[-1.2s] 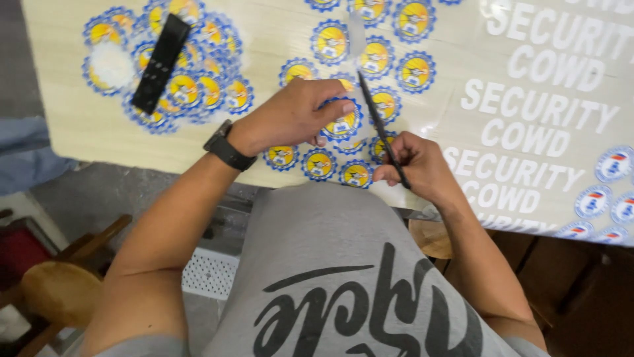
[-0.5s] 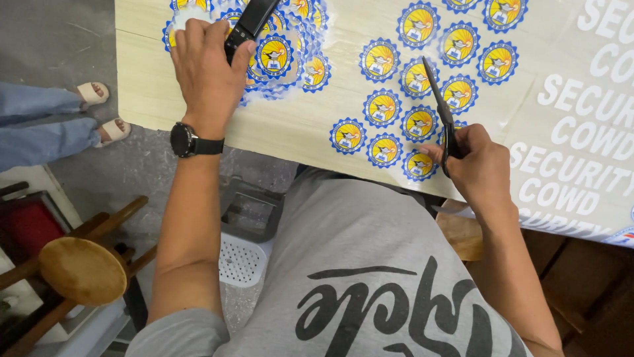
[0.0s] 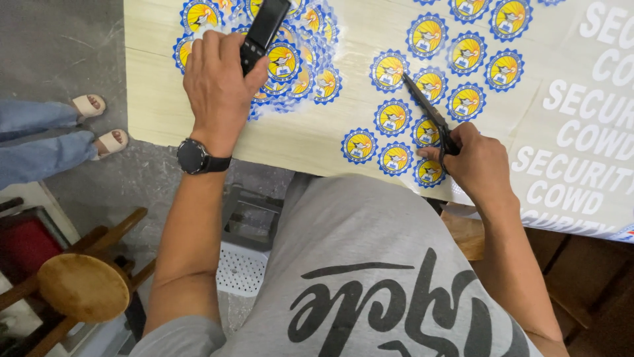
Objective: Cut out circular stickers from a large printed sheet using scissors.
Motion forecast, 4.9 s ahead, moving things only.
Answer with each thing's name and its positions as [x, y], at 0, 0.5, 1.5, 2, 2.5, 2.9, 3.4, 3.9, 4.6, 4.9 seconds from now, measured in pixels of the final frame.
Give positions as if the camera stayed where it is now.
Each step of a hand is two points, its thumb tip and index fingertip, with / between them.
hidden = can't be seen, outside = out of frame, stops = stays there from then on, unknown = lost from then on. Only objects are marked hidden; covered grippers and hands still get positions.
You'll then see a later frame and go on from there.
black scissors: [435, 119] [429, 101] [429, 116] [446, 125] [383, 220] [367, 189] [368, 186] stops
black remote control: [263, 30] [277, 42] [281, 82] [284, 104] stops
large printed sticker sheet: [525, 114] [525, 114] [506, 125] [508, 143] [494, 162] [499, 165] stops
left hand: [264, 58]/[241, 44] [289, 67]/[274, 55] [329, 150]/[282, 150] [357, 155]/[343, 159] [371, 143]/[362, 149] [368, 145]/[359, 148] [372, 147]/[362, 151] [371, 145]/[360, 148] [369, 144]/[358, 149] [370, 150]/[359, 153]
right hand: [422, 152]/[456, 146] [421, 134]/[458, 133] [418, 155]/[440, 141] [417, 158]/[441, 148] [373, 240]/[379, 245] [352, 204]/[356, 215] stops

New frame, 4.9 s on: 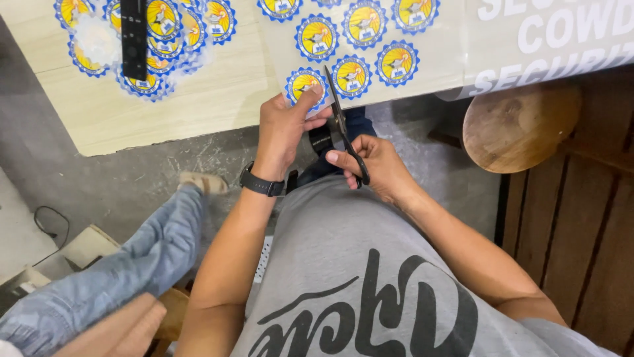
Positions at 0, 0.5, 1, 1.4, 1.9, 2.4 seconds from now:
black scissors: [340, 124] [344, 124] [370, 108] [368, 96] [365, 94] [355, 86]
large printed sticker sheet: [459, 25] [459, 18] [459, 4] outside outside outside
left hand: [321, 85]/[319, 96] [305, 86]/[301, 90] [317, 91]/[308, 91] [323, 94]/[316, 94] [315, 92]/[321, 98] [316, 99]/[323, 104]
right hand: [329, 156]/[347, 161] [337, 155]/[354, 160] [379, 131]/[399, 133] [383, 123]/[401, 115] [387, 120]/[400, 109] [380, 105]/[392, 89]

